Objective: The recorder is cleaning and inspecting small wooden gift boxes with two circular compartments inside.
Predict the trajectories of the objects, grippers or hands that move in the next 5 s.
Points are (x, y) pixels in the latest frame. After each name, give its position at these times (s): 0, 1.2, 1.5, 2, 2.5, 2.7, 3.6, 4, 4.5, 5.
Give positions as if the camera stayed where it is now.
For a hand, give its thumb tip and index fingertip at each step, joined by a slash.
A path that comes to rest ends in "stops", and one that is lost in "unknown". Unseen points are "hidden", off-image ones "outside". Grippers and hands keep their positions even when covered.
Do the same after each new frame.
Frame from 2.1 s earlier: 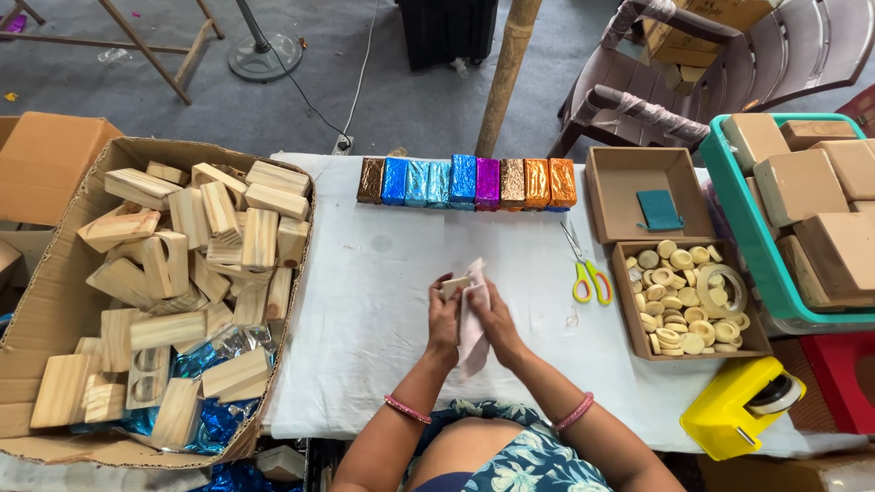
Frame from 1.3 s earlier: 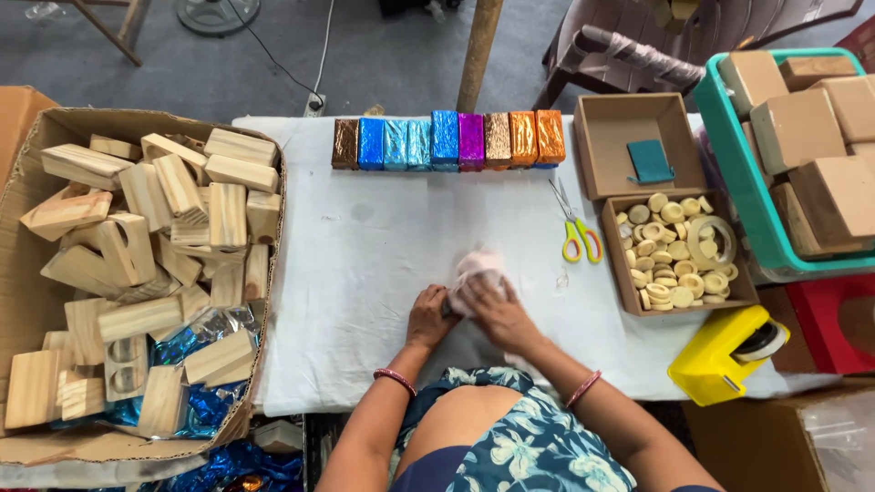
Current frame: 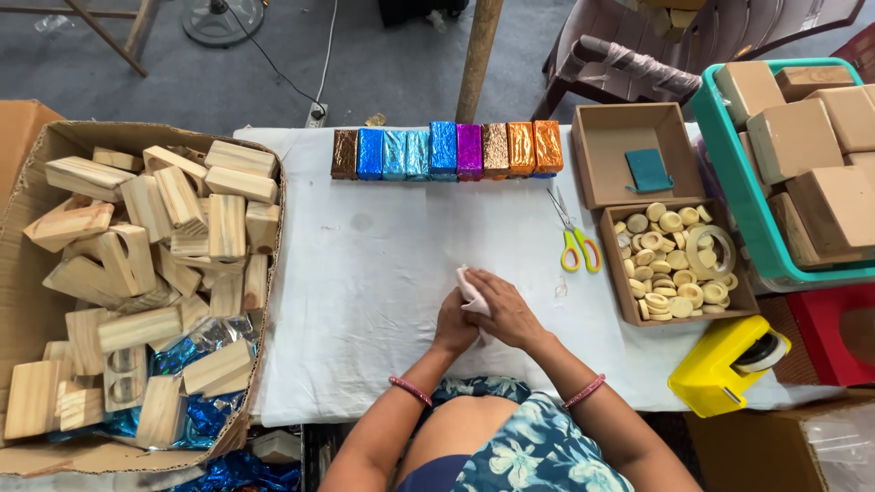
small wooden box with swivel lid: hidden (433, 268) (455, 287) (433, 271) (454, 280) (471, 288) (441, 261) (440, 256) (461, 271) (470, 272)
pale pink cloth: (472, 292) (446, 310) (470, 298) (468, 323) (490, 289) (500, 255) (465, 282) (447, 289) (469, 270) (485, 313)
left hand: (477, 310)/(474, 294) (427, 267)/(434, 262) (450, 277)/(463, 264) (420, 262)/(408, 245) (435, 279)/(419, 274) (470, 295)/(450, 266) (434, 265)/(449, 247) (418, 260)/(449, 245) (436, 263)/(467, 264) (461, 260)/(468, 238)
right hand: (468, 315)/(465, 275) (451, 319)/(441, 288) (478, 282)/(483, 244) (463, 313)/(461, 279) (479, 281)/(485, 262) (489, 264)/(496, 246) (463, 303)/(462, 274) (442, 324)/(436, 295) (482, 287)/(481, 262) (479, 299)/(471, 276)

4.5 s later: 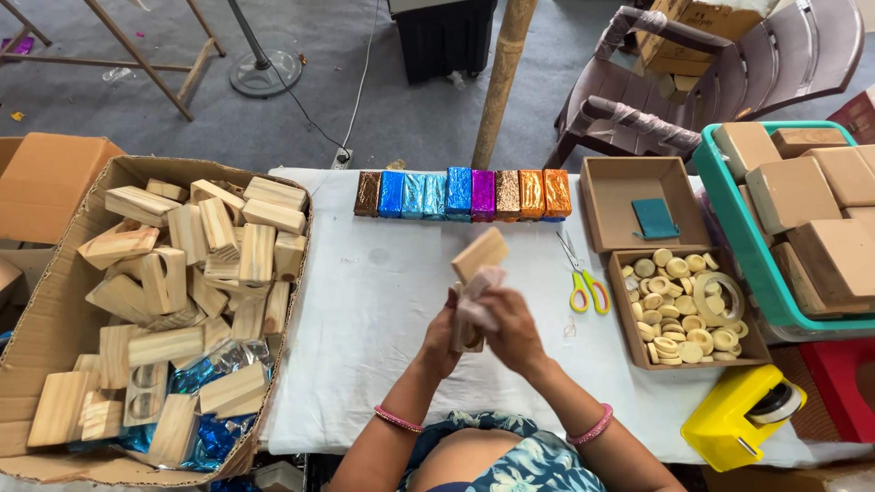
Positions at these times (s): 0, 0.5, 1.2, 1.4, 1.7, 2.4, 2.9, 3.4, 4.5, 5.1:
small wooden box with swivel lid: (470, 301) (478, 302) (477, 302) (481, 304) (471, 309) (474, 311) (462, 285) (468, 284) (457, 286) (462, 275)
pale pink cloth: (477, 299) (492, 343) (492, 349) (514, 342) (493, 342) (507, 358) (465, 316) (476, 326) (472, 312) (468, 328)
left hand: (446, 292)/(476, 294) (470, 289)/(477, 269) (475, 302)/(476, 275) (466, 297)/(476, 274) (456, 297)/(473, 281) (465, 297)/(477, 285) (453, 287)/(462, 279) (456, 293)/(457, 285) (456, 302)/(483, 294) (457, 302)/(486, 298)
right hand: (490, 315)/(490, 291) (487, 328)/(480, 306) (489, 326)/(481, 301) (507, 321)/(491, 305) (487, 349)/(475, 334) (495, 339)/(479, 318) (466, 338)/(471, 295) (471, 332)/(489, 288) (468, 316)/(479, 278) (459, 337)/(467, 298)

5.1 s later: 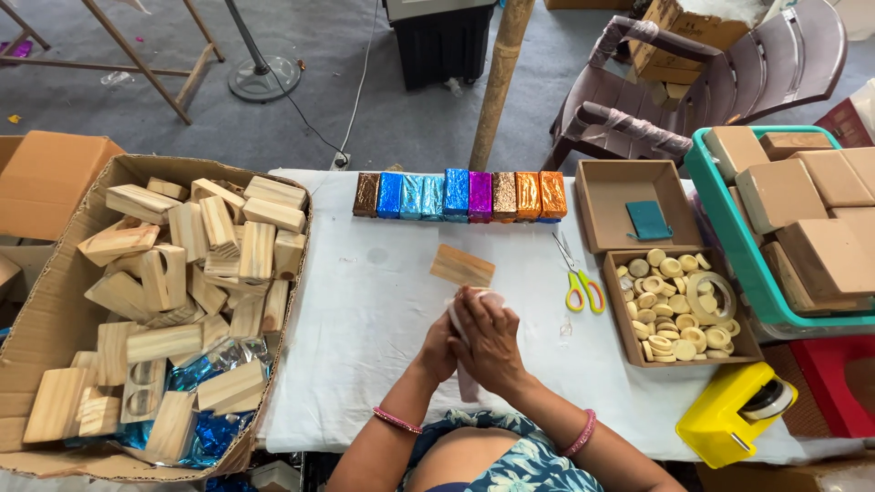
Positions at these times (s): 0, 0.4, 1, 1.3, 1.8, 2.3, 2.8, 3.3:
small wooden box with swivel lid: (459, 276) (462, 286) (476, 279) (481, 297) (484, 327) (483, 327) (483, 329) (452, 326)
pale pink cloth: (465, 328) (478, 322) (471, 331) (490, 343) (501, 321) (508, 297) (509, 299) (463, 322)
left hand: (454, 302)/(483, 299) (465, 309)/(490, 303) (463, 310)/(488, 306) (476, 318)/(495, 312) (479, 317)/(497, 310) (481, 308)/(502, 300) (478, 317)/(501, 310) (440, 313)/(461, 316)
right hand: (456, 337)/(464, 297) (472, 308)/(489, 276) (468, 320)/(470, 296) (478, 324)/(469, 298) (508, 312)/(502, 290) (506, 306)/(499, 284) (501, 303)/(498, 286) (462, 343)/(454, 323)

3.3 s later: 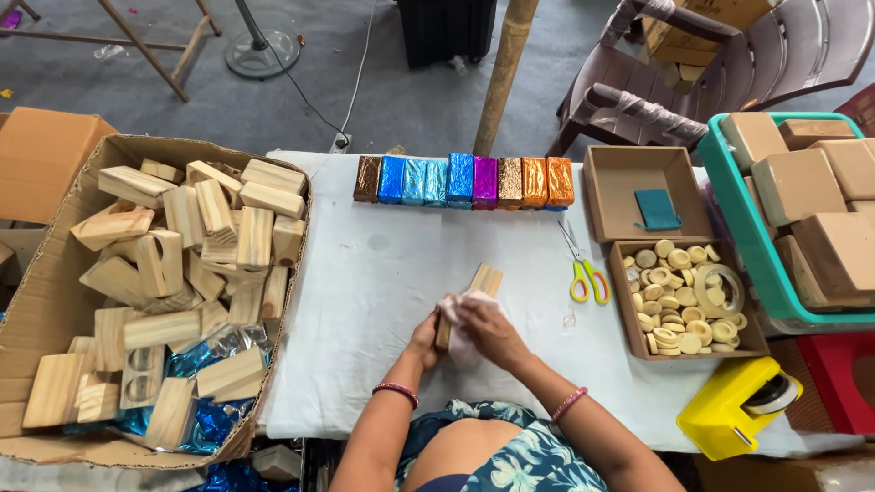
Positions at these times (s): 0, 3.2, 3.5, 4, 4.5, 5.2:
small wooden box with swivel lid: (451, 317) (470, 299) (470, 299) (478, 289) (463, 279) (444, 328)
pale pink cloth: (462, 313) (468, 305) (486, 298) (496, 298) (458, 310) (473, 305)
right hand: (461, 334)/(453, 314) (468, 315)/(446, 298) (484, 297)/(463, 286) (504, 294)/(500, 270) (459, 333)/(449, 305) (482, 318)/(475, 294)

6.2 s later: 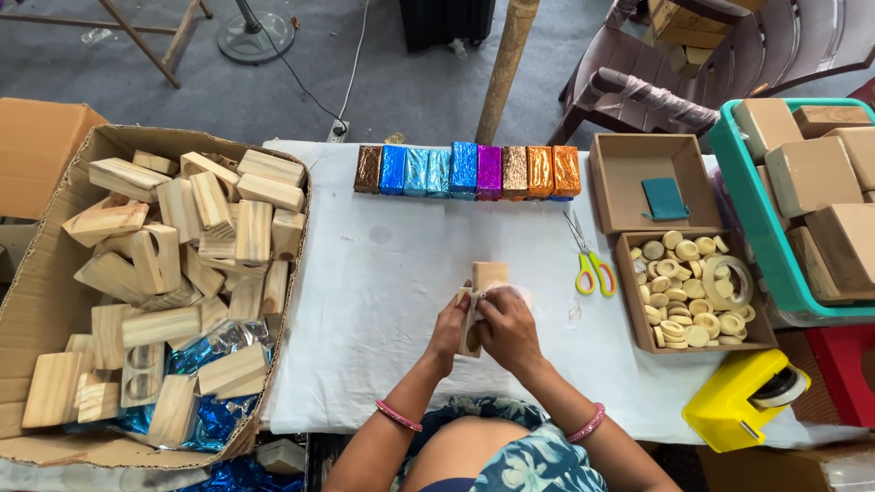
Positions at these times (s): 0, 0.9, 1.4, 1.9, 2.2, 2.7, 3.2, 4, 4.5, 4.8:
small wooden box with swivel lid: (474, 314) (460, 308) (462, 303) (457, 289) (474, 313) (460, 296) (464, 312) (471, 339) (462, 318) (457, 306)
pale pink cloth: (498, 298) (477, 311) (491, 353) (482, 337) (518, 273) (496, 304) (460, 303) (498, 290) (477, 288) (473, 319)
left hand: (466, 295)/(475, 283) (446, 285)/(466, 271) (456, 286)/(459, 264) (465, 290)/(451, 259) (486, 328)/(484, 272) (459, 295)/(439, 269) (432, 281)/(464, 271) (458, 292)/(481, 286) (450, 284)/(477, 276) (450, 280)/(462, 267)
right hand: (483, 320)/(480, 306) (478, 333)/(472, 322) (485, 329)/(474, 318) (482, 339)/(468, 328) (496, 296)/(500, 262) (490, 307)/(493, 285) (454, 326)/(450, 286) (475, 306)/(478, 268) (455, 311)/(457, 275) (479, 291)/(475, 270)

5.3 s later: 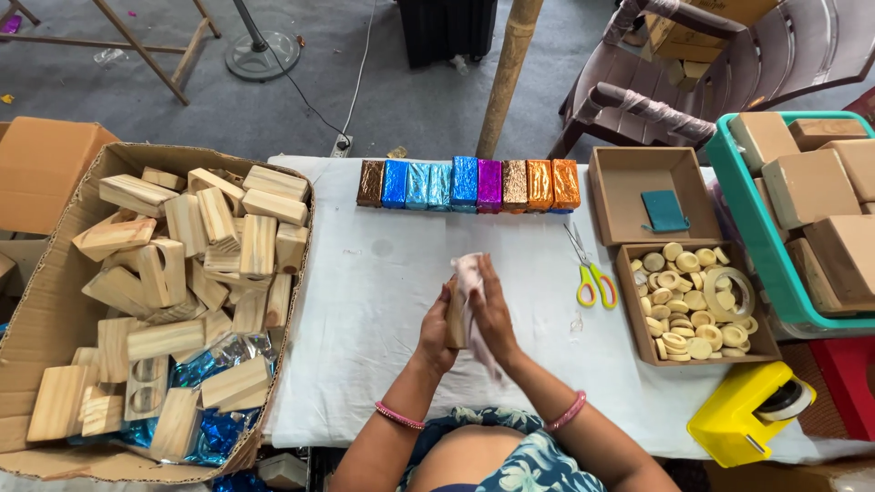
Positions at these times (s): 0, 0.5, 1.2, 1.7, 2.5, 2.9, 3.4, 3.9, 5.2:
small wooden box with swivel lid: (455, 314) (464, 307) (454, 298) (472, 337) (479, 309) (480, 310) (469, 279) (480, 331) (473, 327)
pale pink cloth: (473, 303) (483, 314) (480, 357) (486, 299) (484, 315) (509, 340) (475, 308) (520, 289) (505, 295)
left hand: (442, 286)/(465, 276) (449, 287)/(463, 278) (437, 294)/(427, 278) (470, 307)/(484, 290) (466, 306)/(489, 302) (470, 300)/(482, 281) (444, 291)/(474, 281) (488, 306)/(495, 287) (478, 304)/(484, 278)
right hand: (474, 291)/(484, 256) (490, 300)/(499, 268) (475, 310)/(468, 300) (484, 319)/(485, 287) (480, 337)/(472, 319) (506, 301)/(499, 292) (453, 344)/(450, 307) (503, 311)/(496, 280) (493, 305)/(511, 269)

